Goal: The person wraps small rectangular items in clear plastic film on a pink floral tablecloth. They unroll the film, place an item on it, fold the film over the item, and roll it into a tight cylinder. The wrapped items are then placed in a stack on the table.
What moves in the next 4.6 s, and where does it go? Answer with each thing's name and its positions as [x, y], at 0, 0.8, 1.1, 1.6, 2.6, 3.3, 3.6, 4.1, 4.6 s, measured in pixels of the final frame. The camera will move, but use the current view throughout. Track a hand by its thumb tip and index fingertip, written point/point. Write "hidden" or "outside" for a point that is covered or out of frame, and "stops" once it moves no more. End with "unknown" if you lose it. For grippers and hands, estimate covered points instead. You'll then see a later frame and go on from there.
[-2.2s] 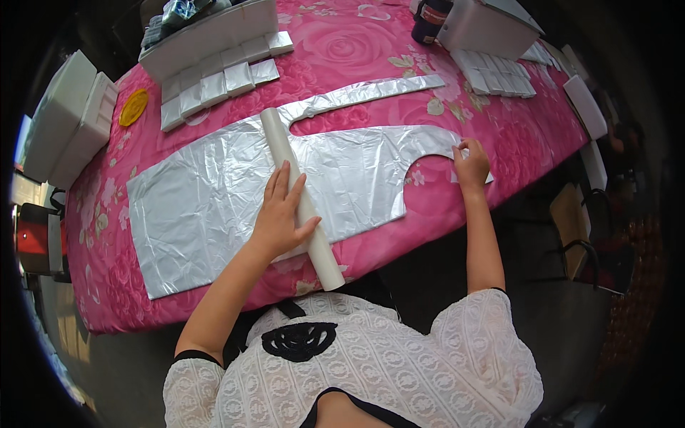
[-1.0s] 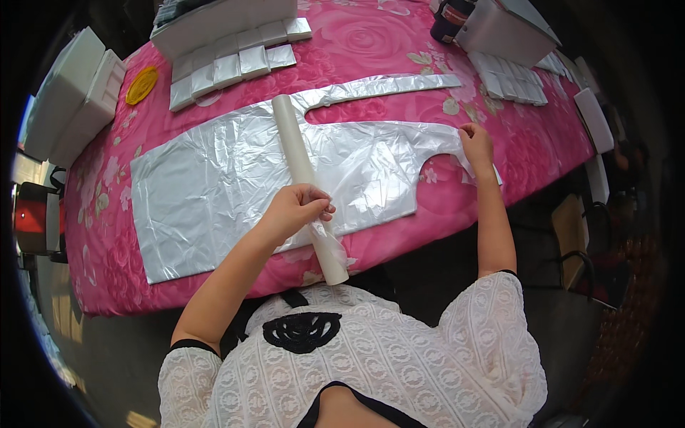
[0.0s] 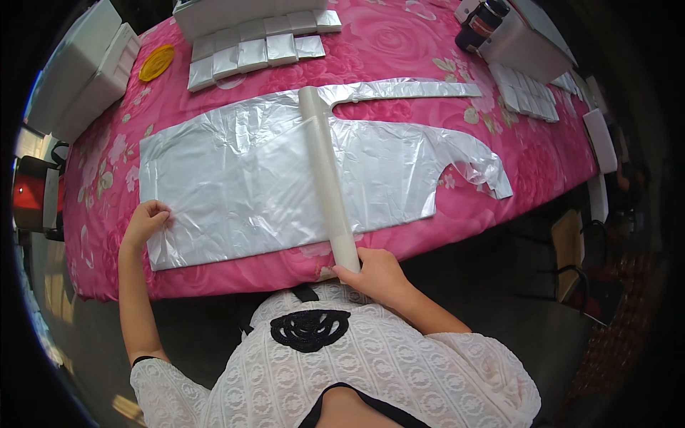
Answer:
white plastic rolling tube: [327, 180] [332, 180] [331, 172] [331, 172] [331, 172] [281, 188] [195, 207] [170, 213] [171, 205]
thin clear plastic apron: [246, 182] [244, 177] [244, 175] [246, 184] [229, 166] [213, 186] [180, 192] [169, 200] [162, 180]
left hand: [166, 215]/[169, 212] [316, 190]/[310, 154] [314, 193]/[311, 152] unknown
right hand: [335, 271]/[353, 263] [342, 186]/[348, 190] [326, 100]/[319, 117] [457, 81]/[447, 74] [129, 275]/[118, 230] [265, 235]/[248, 208] [204, 239]/[187, 222] [154, 225]/[139, 212] [150, 175]/[160, 166]

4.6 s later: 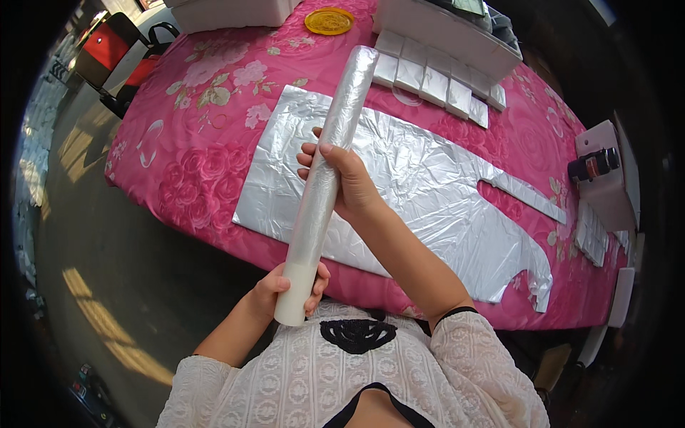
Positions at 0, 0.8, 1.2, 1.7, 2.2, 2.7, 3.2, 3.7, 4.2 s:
white plastic rolling tube: [322, 184] [445, 191] [444, 205] [385, 238] [354, 256] [346, 268] [387, 232] [402, 225] [502, 212]
thin clear plastic apron: [330, 155] [465, 173] [467, 190] [404, 226] [375, 239] [444, 209] [413, 205] [413, 205] [413, 221]
left hand: [281, 282]/[328, 272] [413, 307]/[416, 282] [388, 309]/[414, 297] [355, 263]/[356, 288] [326, 295]/[327, 302] [288, 318]/[292, 309] [351, 239]/[361, 215] [383, 297]/[401, 247] [388, 296]/[408, 247]
right hand: [324, 143]/[316, 132] [461, 225]/[417, 179] [454, 244]/[412, 202] [421, 200]/[405, 193] [427, 195]/[422, 197] [504, 182]/[501, 186] [463, 162]/[459, 164] [444, 184]/[453, 168] [499, 225]/[510, 211]

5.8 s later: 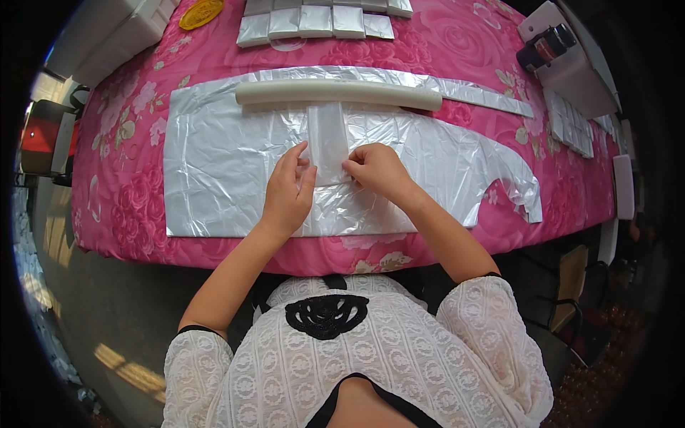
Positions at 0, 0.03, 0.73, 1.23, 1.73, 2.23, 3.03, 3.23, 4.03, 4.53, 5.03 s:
white plastic rolling tube: [339, 92] [339, 92] [339, 92] [339, 92] [339, 92] [339, 92] [339, 92] [339, 92] [339, 92] [352, 111] [362, 155]
thin clear plastic apron: [327, 144] [329, 145] [332, 151] [333, 189] [325, 158] [325, 165] hidden hidden [382, 32] stops
left hand: [321, 177]/[311, 151] [324, 180]/[314, 150] [322, 178]/[328, 154] [325, 211]/[321, 184] [323, 171]/[303, 130] unknown
right hand: [348, 164]/[349, 171] [348, 165]/[349, 172] [354, 163]/[335, 145] [349, 187]/[345, 181] [342, 158]/[349, 169] [348, 175]/[359, 169] [259, 267]/[244, 230] [272, 266]/[257, 244] [390, 33]/[401, 33] [412, 155]/[414, 124] [444, 177]/[450, 153]

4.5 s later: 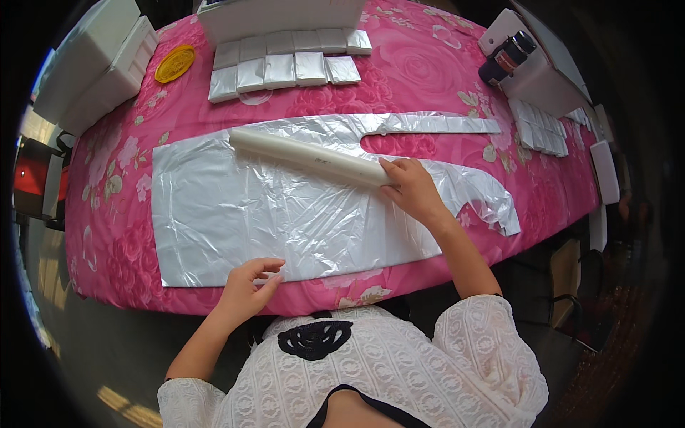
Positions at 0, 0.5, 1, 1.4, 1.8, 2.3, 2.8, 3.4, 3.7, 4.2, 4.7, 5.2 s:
white plastic rolling tube: [319, 159] [333, 201] [355, 217] stops
thin clear plastic apron: [305, 200] [305, 200] [320, 198] [325, 203] [310, 198] [315, 201] [317, 200] [303, 197] [282, 196] [257, 197] [261, 203] [254, 200]
left hand: [280, 278]/[281, 260] [352, 252]/[349, 210] [369, 272]/[371, 248] [373, 249]/[370, 224] [329, 234]/[328, 228] [351, 245]/[339, 252] [335, 236]/[326, 239] [326, 234]/[324, 235] [274, 226]/[274, 228] [172, 225]/[169, 217] [343, 219]/[342, 183] [341, 222]/[341, 184]
right hand: [381, 192]/[380, 163] [415, 207]/[420, 183] [490, 192]/[496, 187] [432, 233]/[430, 203] [334, 304]/[321, 265] [348, 262]/[357, 243] [458, 197]/[456, 194] [423, 253]/[427, 252] [358, 292]/[374, 282] [368, 294]/[381, 285] [364, 296]/[377, 287] [345, 146]/[351, 163]

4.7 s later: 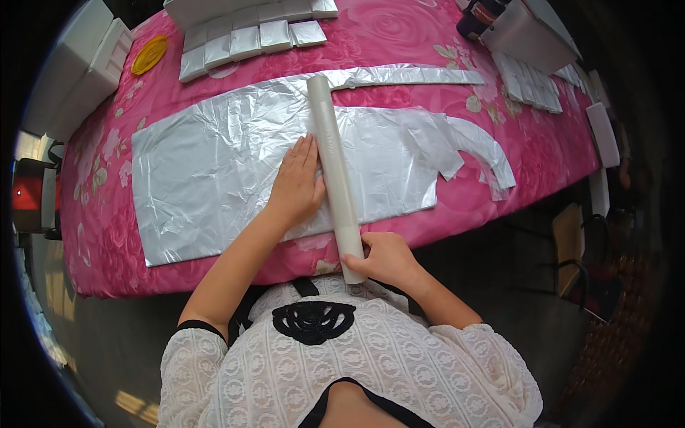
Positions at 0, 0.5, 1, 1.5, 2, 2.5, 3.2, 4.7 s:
white plastic rolling tube: [335, 178] [331, 176] [332, 175] [332, 175] [332, 175] [300, 181] [187, 213] [264, 168]
thin clear plastic apron: [241, 177] [236, 170] [239, 169] [227, 168] [215, 174] [211, 177] [168, 198] [263, 135]
left hand: [318, 179]/[312, 142] [316, 183]/[312, 144] [316, 185]/[312, 145] [318, 186]/[312, 146] [326, 189]/[314, 145] [241, 201]/[234, 162] [182, 285]/[171, 267] [277, 280]/[290, 260]
right hand: [346, 260]/[361, 250] [313, 104]/[323, 123] [460, 64]/[445, 53] [196, 140]/[201, 105] [222, 235]/[201, 201] [293, 215]/[275, 189] [193, 224]/[170, 208] [237, 174]/[241, 145]

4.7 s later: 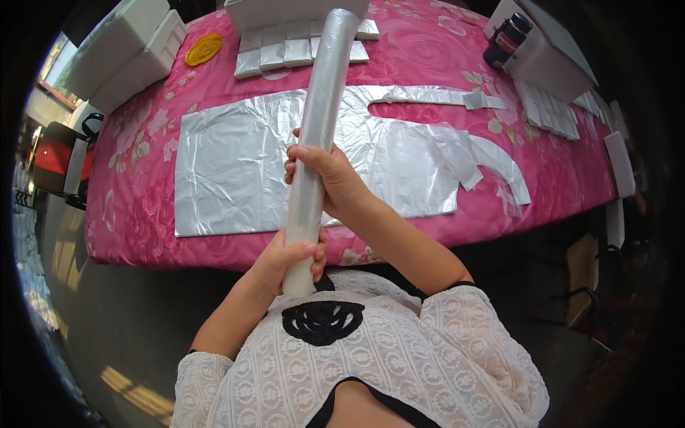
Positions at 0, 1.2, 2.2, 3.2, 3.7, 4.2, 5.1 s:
white plastic rolling tube: [314, 153] [308, 208] [299, 253] [332, 178] [356, 168] [355, 181] [329, 119]
thin clear plastic apron: [319, 123] [321, 185] [369, 172] [342, 159] [339, 177] [334, 197] [338, 201]
left hand: [313, 247]/[324, 237] [291, 243]/[298, 256] [267, 307]/[272, 297] [346, 258]/[347, 205] [347, 261]/[348, 207] [346, 269]/[343, 209] [322, 258]/[340, 240]
right hand: [295, 149]/[295, 133] [309, 176]/[310, 176] [415, 114]/[416, 120] [356, 100]/[358, 99] [376, 178]/[376, 157] [383, 182]/[375, 161] [362, 211]/[333, 194]

